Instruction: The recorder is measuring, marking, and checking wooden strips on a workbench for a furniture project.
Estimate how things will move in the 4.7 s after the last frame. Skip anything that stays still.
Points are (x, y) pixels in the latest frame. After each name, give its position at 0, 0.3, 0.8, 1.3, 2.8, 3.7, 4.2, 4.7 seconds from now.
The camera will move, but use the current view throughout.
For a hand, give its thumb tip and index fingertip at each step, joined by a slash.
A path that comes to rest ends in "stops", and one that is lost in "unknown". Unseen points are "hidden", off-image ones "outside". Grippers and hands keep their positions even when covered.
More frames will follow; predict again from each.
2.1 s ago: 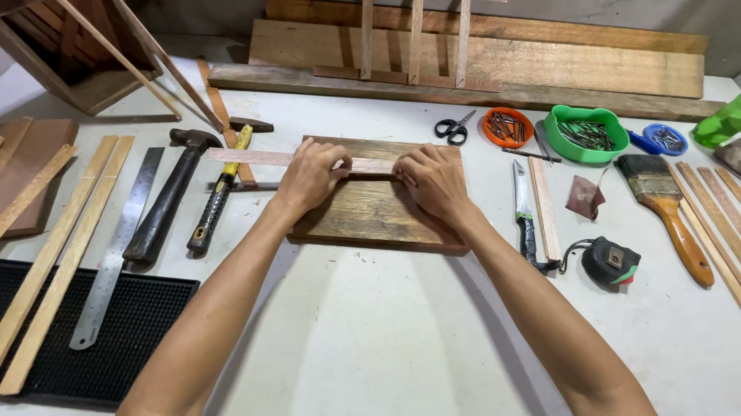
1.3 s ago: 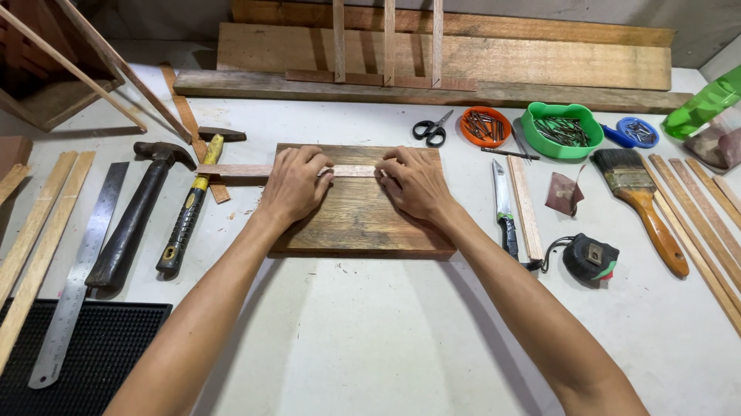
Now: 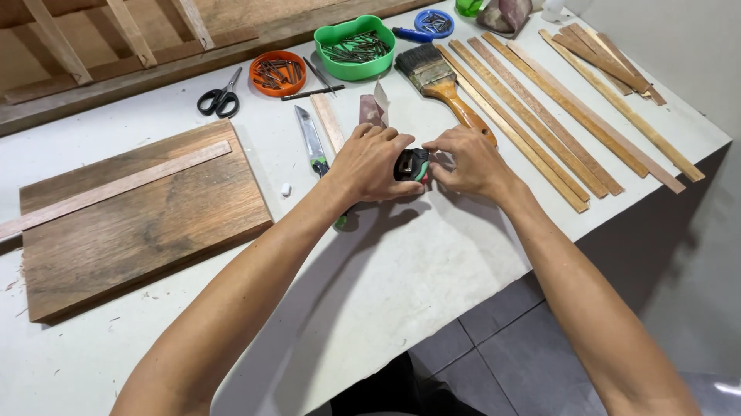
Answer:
black and green tape measure: (410, 166) (414, 165) (362, 148) (184, 196) (24, 238) (163, 181) (146, 187) (126, 195)
left hand: (419, 193)/(409, 141) (421, 196)/(408, 152) (366, 182)/(352, 153) (172, 231)/(159, 206) outside (145, 174)/(160, 170) (134, 174)/(144, 185) (106, 185)/(116, 183)
right hand: (434, 167)/(426, 148) (437, 162)/(431, 149) (385, 151)/(376, 133) (190, 202)/(178, 191) (81, 215)/(86, 207) (200, 153)/(204, 153) (202, 162)/(205, 159) (199, 164)/(201, 164)

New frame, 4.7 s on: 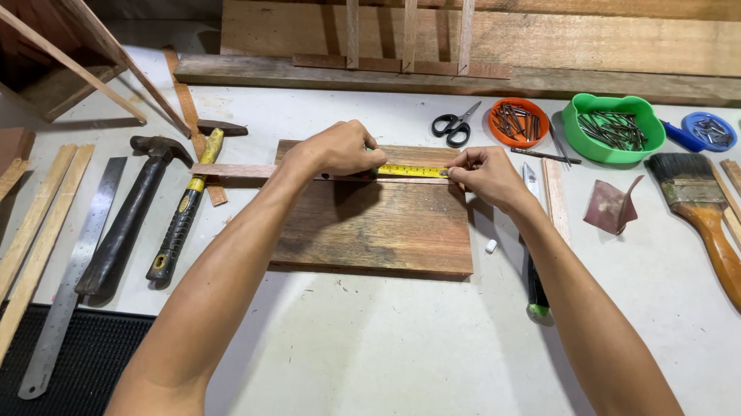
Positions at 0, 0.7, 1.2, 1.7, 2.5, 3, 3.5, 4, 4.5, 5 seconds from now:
black and green tape measure: (357, 165) (357, 156) (339, 150) (339, 150) (339, 150) (354, 158) stops
small white chalk piece: (491, 246) (491, 246) (491, 246) (486, 246) (407, 190) (373, 176) (373, 175) (379, 177) (386, 180) (386, 180)
left hand: (377, 162)/(374, 160) (390, 163)/(372, 155) (429, 179)/(421, 159) (479, 255)/(469, 234) (400, 198)/(399, 190) (348, 160)/(352, 155) (344, 162)/(349, 159) (341, 160)/(347, 155) (348, 170)/(355, 141) (345, 171)/(346, 150)
right hand: (450, 174)/(448, 173) (447, 167)/(445, 164) (479, 183)/(479, 176) (494, 253)/(490, 238) (411, 195)/(417, 189) (376, 176)/(372, 164) (372, 180)/(374, 176) (374, 178)/(375, 174) (398, 179)/(395, 159) (415, 171)/(412, 160)

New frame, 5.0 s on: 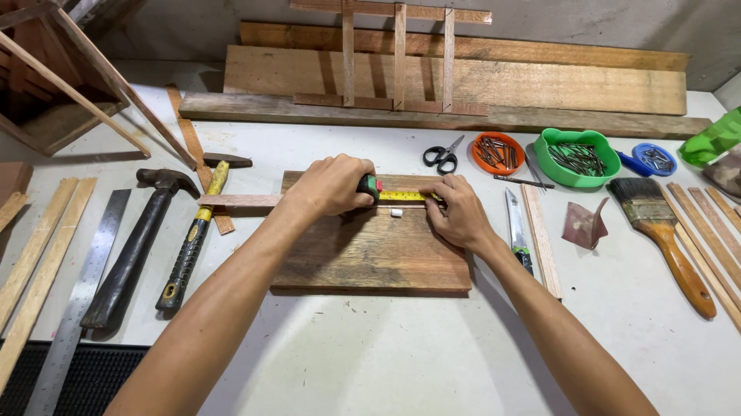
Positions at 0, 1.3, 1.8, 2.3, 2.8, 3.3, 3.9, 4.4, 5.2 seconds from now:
black and green tape measure: (365, 188) (410, 212) (595, 248) (637, 280) (625, 290) (621, 287) stops
steel ruler: (81, 303) (81, 303) (81, 303) (81, 303) (81, 303) (81, 303) (81, 303) (81, 303) (65, 298)
left hand: (368, 204)/(366, 183) (441, 261)/(441, 226) (671, 310)/(678, 269) (693, 322)/(701, 287) (686, 331)/(693, 295) (600, 282)/(584, 273) (379, 267)/(365, 266) (125, 316)/(111, 317) (31, 291)/(18, 285)
right hand: (428, 202)/(424, 192) (543, 245)/(532, 234) (684, 291)/(682, 272) (703, 299)/(698, 286) (685, 306)/(685, 294) (629, 282)/(630, 272) (403, 272)/(403, 260) (144, 318)/(131, 301) (12, 308)/(38, 282)

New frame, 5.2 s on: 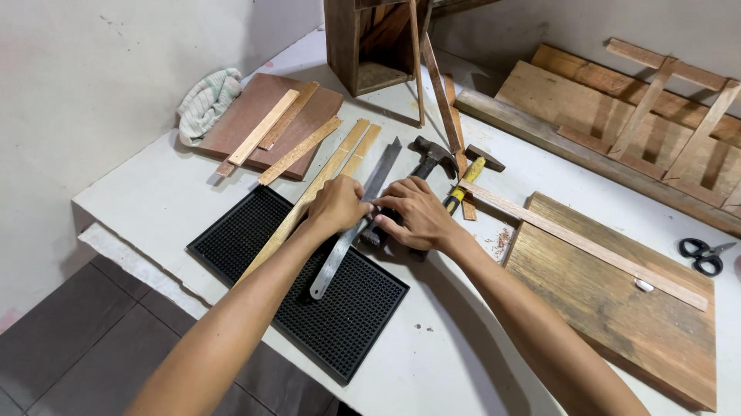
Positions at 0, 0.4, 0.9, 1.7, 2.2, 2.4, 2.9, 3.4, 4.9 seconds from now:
small white chalk piece: (644, 285) (644, 285) (641, 288) (635, 291) (640, 275) (638, 274) (638, 273) (633, 289) (652, 298)
steel ruler: (357, 220) (399, 211) (578, 286) (618, 311) (621, 311) (623, 312) (628, 311) (629, 312) (644, 321)
left hand: (371, 210)/(361, 200) (418, 211)/(410, 202) (629, 302)/(618, 289) (666, 306)/(654, 283) (666, 304)/(653, 265) (662, 304)/(650, 264) (662, 300)/(650, 263) (659, 300)/(645, 262) (662, 308)/(648, 265)
right hand: (378, 219)/(377, 205) (432, 241)/(430, 206) (628, 342)/(637, 301) (682, 311)/(677, 300) (679, 285)/(677, 279) (674, 285)/(673, 278) (669, 284)/(667, 278) (662, 293)/(660, 286) (680, 305)/(680, 299)

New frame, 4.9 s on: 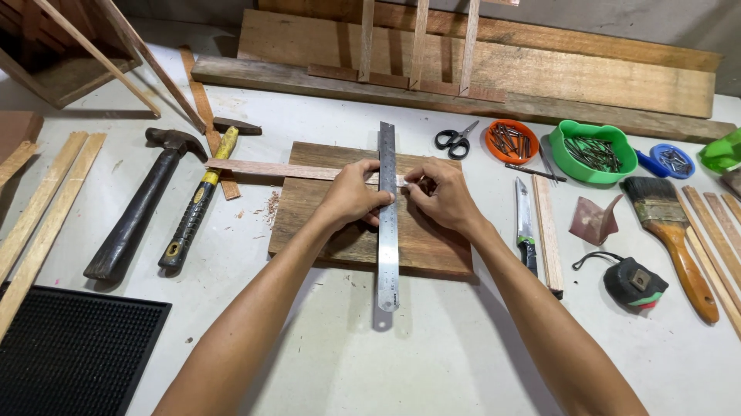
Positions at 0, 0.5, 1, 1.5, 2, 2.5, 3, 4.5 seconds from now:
pinkish flat wooden strip: (324, 173) (324, 173) (324, 173) (324, 173) (324, 173) (324, 173) (331, 182) outside
steel ruler: (388, 215) (381, 217) (189, 249) (88, 279) (75, 286) (63, 291) stops
left hand: (390, 199)/(377, 164) (385, 204)/(376, 177) (174, 244)/(177, 208) (57, 267)/(53, 235) (48, 277)/(50, 260) (181, 219)/(171, 203) (354, 191)/(347, 180) outside
right hand: (411, 187)/(410, 182) (419, 201)/(408, 187) (194, 248)/(165, 217) (66, 282)/(41, 242) (72, 281)/(66, 248) (218, 231)/(203, 193) (389, 195)/(390, 184) (54, 222)/(51, 218)

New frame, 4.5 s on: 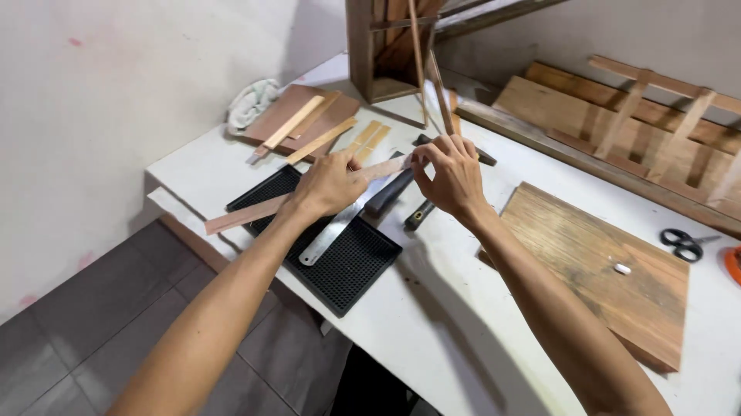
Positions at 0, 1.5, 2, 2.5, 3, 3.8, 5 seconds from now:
pinkish flat wooden strip: (324, 188) (308, 188) (310, 180) stops
pale yellowish wooden strip: (440, 95) (440, 95) (440, 95) (440, 95) (435, 100) (446, 82) (662, 257)
left hand: (363, 179)/(357, 172) (324, 159)/(324, 153) (379, 172)/(368, 169) (437, 111)/(427, 111) (442, 91)/(425, 74) (450, 80)/(447, 69) (642, 273)/(656, 260)
right hand: (417, 161)/(417, 158) (346, 156)/(350, 135) (405, 184)/(404, 155) (454, 131)/(458, 99) (446, 104)/(443, 99) (454, 89)/(458, 67) (690, 295)/(699, 267)

